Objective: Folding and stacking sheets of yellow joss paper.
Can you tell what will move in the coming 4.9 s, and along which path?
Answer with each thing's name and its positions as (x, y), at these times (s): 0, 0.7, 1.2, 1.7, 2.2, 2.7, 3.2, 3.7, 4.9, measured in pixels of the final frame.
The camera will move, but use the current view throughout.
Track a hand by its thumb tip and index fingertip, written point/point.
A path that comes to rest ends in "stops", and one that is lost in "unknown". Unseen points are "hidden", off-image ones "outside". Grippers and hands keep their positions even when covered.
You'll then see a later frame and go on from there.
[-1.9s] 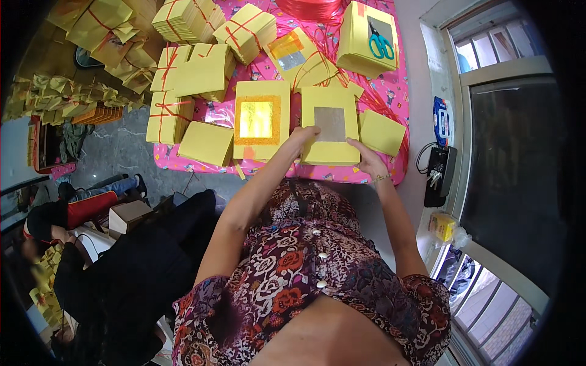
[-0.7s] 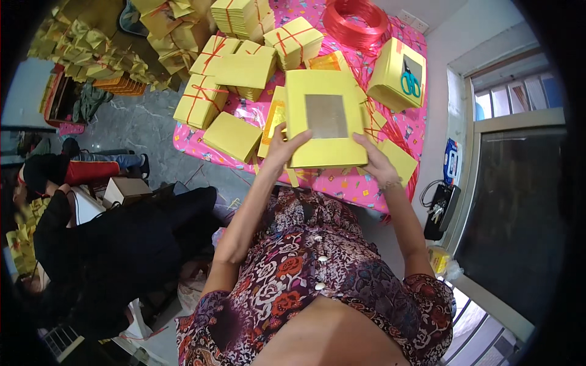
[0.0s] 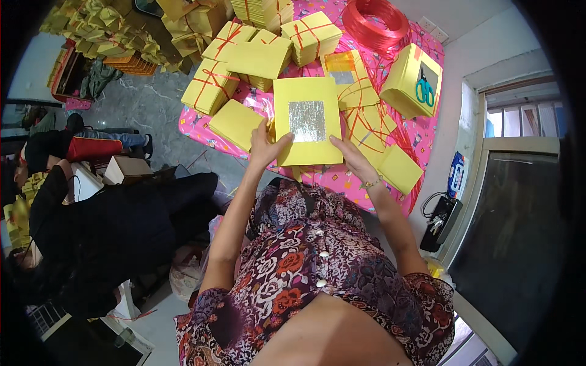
thick stack of yellow joss paper with silver foil: (307, 121) (308, 107) stops
thin batch of yellow joss paper sheets: hidden (307, 119) (305, 119) (304, 117) (310, 112) (314, 112) (317, 115) stops
left hand: (291, 136)/(279, 127) (299, 163)/(296, 157) (298, 154)/(295, 154) (290, 153)/(287, 154) (303, 123)/(302, 119) (303, 123)/(305, 120) (304, 122)/(307, 119) (308, 122)/(310, 122) (310, 120)/(311, 121)
right hand: (330, 137)/(324, 137) (328, 163)/(330, 155) (325, 153)/(329, 152) (335, 134)/(341, 129) (305, 154)/(315, 126) (306, 151)/(320, 124) (321, 143)/(329, 122) (319, 143)/(328, 122) (324, 141)/(329, 122)

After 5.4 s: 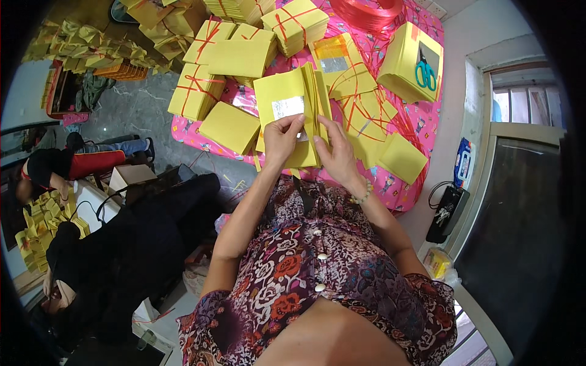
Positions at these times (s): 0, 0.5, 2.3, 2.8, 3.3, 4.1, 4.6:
left hand: (302, 117)/(304, 116) (304, 117)/(304, 118) (303, 116)/(304, 118) (303, 117)/(304, 118) (301, 119)/(294, 110) (305, 119)/(299, 120) (300, 118)/(298, 120)
right hand: (317, 138)/(321, 118) (317, 138)/(321, 118) (311, 141)/(315, 121) (311, 141)/(315, 121) (322, 139)/(326, 123) (317, 148)/(315, 128) (308, 150)/(309, 129)

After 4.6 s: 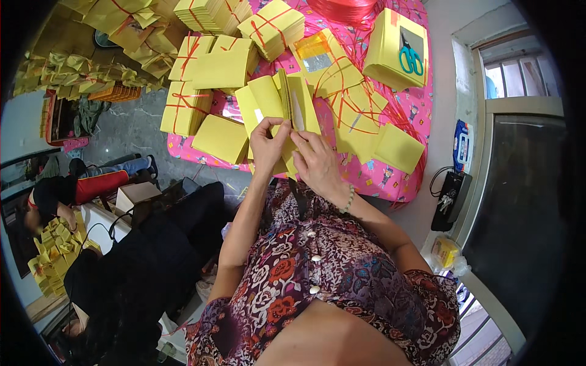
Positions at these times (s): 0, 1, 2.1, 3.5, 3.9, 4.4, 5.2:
right hand: (298, 153)/(295, 132) (323, 131)/(323, 117) (309, 126)/(306, 114) (313, 123)/(308, 114) (314, 124)/(310, 115) (297, 136)/(298, 122) (310, 129)/(311, 116)

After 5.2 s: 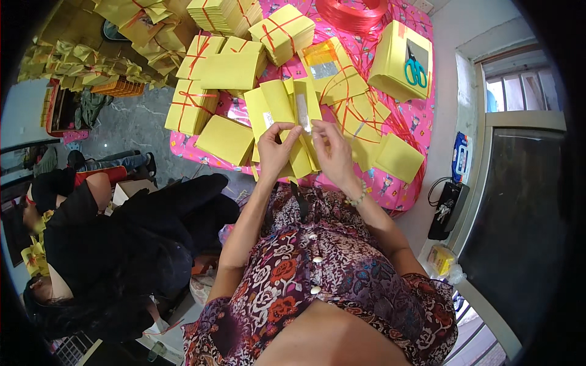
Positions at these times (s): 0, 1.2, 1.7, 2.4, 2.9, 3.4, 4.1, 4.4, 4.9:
thin batch of yellow joss paper sheets: (298, 118) (303, 116) (303, 118) (300, 117) (300, 117) (302, 119) (289, 125) (288, 125) (284, 110)
left hand: (296, 129)/(293, 129) (302, 133)/(296, 118) (296, 131)/(291, 116) (302, 132)/(297, 127) (305, 133)/(297, 128) (304, 131)/(298, 127) (285, 124)/(283, 110) (279, 127)/(285, 112) (260, 125)/(261, 115)
right hand: (316, 135)/(317, 122) (309, 139)/(305, 122) (323, 139)/(331, 117) (310, 149)/(311, 139) (303, 151)/(311, 132) (316, 142)/(322, 127) (321, 134)/(304, 129) (323, 133)/(312, 130) (318, 114)/(306, 105)

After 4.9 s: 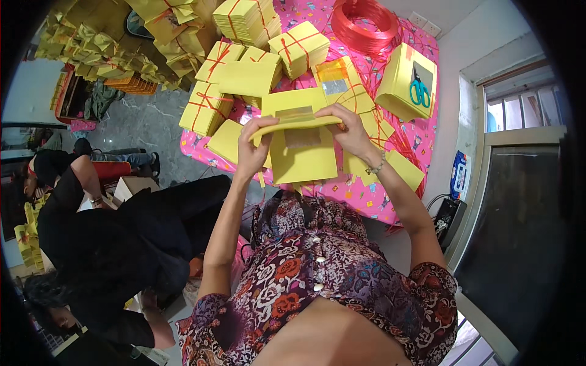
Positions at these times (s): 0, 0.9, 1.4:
left hand: (272, 132)/(275, 123) (280, 134)/(267, 122) (279, 124)/(262, 112)
right hand: (327, 127)/(317, 116) (318, 130)/(327, 131) (316, 118)/(330, 126)

